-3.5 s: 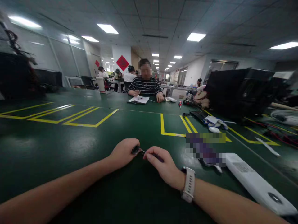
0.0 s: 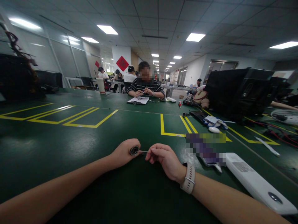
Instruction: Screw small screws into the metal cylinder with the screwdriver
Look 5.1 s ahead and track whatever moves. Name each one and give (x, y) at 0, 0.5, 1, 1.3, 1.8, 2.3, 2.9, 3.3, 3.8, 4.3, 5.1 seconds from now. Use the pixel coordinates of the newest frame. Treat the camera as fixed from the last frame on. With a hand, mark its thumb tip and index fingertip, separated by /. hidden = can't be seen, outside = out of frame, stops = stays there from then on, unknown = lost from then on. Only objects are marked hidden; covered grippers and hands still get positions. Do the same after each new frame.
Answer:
purple-handled screwdriver: (148, 152) (148, 151) (149, 149) (149, 152) (150, 151) (153, 156) (152, 156) (152, 156) (152, 157) (153, 156) (154, 155)
right hand: (152, 151)/(149, 155) (152, 150)/(150, 153) (152, 149)/(150, 153) (151, 152)/(148, 157) (154, 150)/(152, 156) (148, 156)/(143, 161) (147, 157)/(143, 160) (146, 157)/(142, 160) (145, 158)/(142, 162) (148, 157)/(143, 161) (149, 155)/(146, 161)

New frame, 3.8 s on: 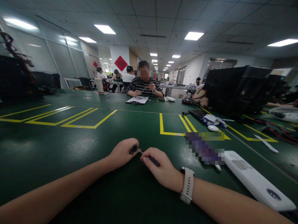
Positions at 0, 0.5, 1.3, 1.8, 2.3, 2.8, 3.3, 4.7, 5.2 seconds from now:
purple-handled screwdriver: (150, 157) (151, 156) (152, 155) (147, 153) (148, 152) (148, 152) (147, 152) (154, 145) (151, 148)
dark metal cylinder: (134, 149) (134, 149) (134, 151) (133, 153) (135, 152) (133, 152) (134, 151) (134, 149) (138, 153)
left hand: (139, 150)/(135, 151) (139, 150)/(135, 151) (139, 150)/(136, 153) (140, 153)/(136, 156) (139, 151)/(136, 155) (139, 152)/(135, 153) (139, 152)/(135, 155) (142, 152)/(135, 151) (145, 165)/(141, 154)
right hand: (144, 159)/(140, 163) (146, 158)/(141, 162) (147, 155)/(144, 162) (152, 151)/(149, 155) (150, 152)/(148, 157) (152, 151)/(150, 155) (150, 151)/(148, 155) (157, 145)/(155, 149) (146, 151)/(143, 149)

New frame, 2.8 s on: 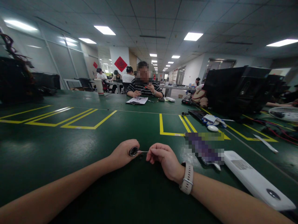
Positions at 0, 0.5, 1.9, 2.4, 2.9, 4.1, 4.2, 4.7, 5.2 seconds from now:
purple-handled screwdriver: (148, 152) (147, 152) (154, 145) (151, 148) (147, 145) (158, 121) (163, 119) (170, 117) hidden
dark metal cylinder: (133, 152) (135, 151) (134, 149) (138, 153) (140, 152) (153, 127) (157, 124) (164, 121) hidden
left hand: (139, 152)/(135, 153) (139, 152)/(136, 155) (143, 152)/(136, 151) (145, 165)/(141, 154) (137, 145)/(138, 140) (137, 144)/(138, 142) (137, 144)/(138, 142) (138, 144)/(139, 144) (139, 145)/(140, 145)
right hand: (152, 151)/(150, 155) (150, 151)/(148, 155) (157, 145)/(155, 149) (146, 151)/(143, 149) (138, 157)/(140, 148) (153, 130)/(154, 126) (157, 126)/(158, 123) (163, 123)/(165, 119) unknown

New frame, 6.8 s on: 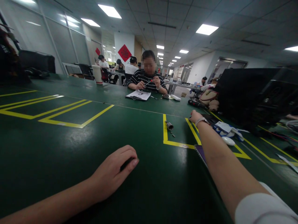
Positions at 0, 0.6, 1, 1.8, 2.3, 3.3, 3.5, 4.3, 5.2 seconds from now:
purple-handled screwdriver: hidden hidden hidden (169, 123) (154, 160) (170, 184) (166, 195) (152, 189) (159, 201)
dark metal cylinder: hidden hidden (191, 119) (155, 138) (133, 200) (136, 187) (131, 192) (129, 192) (130, 195)
left hand: (136, 160)/(137, 165) (137, 160)/(138, 166) (137, 159)/(138, 165) (134, 167)/(136, 151) (135, 178)/(142, 165) (136, 174)/(140, 164) (138, 176)/(138, 169) (138, 179)/(135, 178) (138, 177)/(134, 181)

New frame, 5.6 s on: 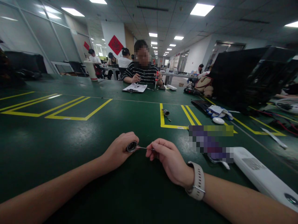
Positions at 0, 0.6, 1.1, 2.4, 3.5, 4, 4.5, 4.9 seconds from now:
right hand: (152, 144)/(149, 150) (145, 153)/(141, 156) (150, 145)/(147, 148) (154, 142)/(151, 149) (151, 141)/(147, 147) (148, 147)/(147, 155) (149, 147)/(146, 154) (151, 143)/(148, 149)

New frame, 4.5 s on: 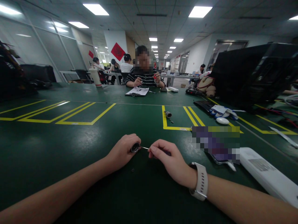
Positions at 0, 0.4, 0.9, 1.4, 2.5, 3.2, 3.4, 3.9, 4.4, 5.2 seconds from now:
purple-handled screwdriver: (153, 149) (151, 148) (153, 150) (150, 149) (152, 150) (155, 156) (150, 151) (152, 150) (153, 150) (155, 149)
right hand: (152, 148)/(149, 155) (154, 145)/(151, 151) (152, 148)/(148, 155) (153, 145)/(150, 150) (154, 145)/(151, 151) (149, 153)/(147, 163) (152, 146)/(150, 154) (156, 144)/(154, 151) (157, 145)/(156, 152) (152, 148)/(148, 152)

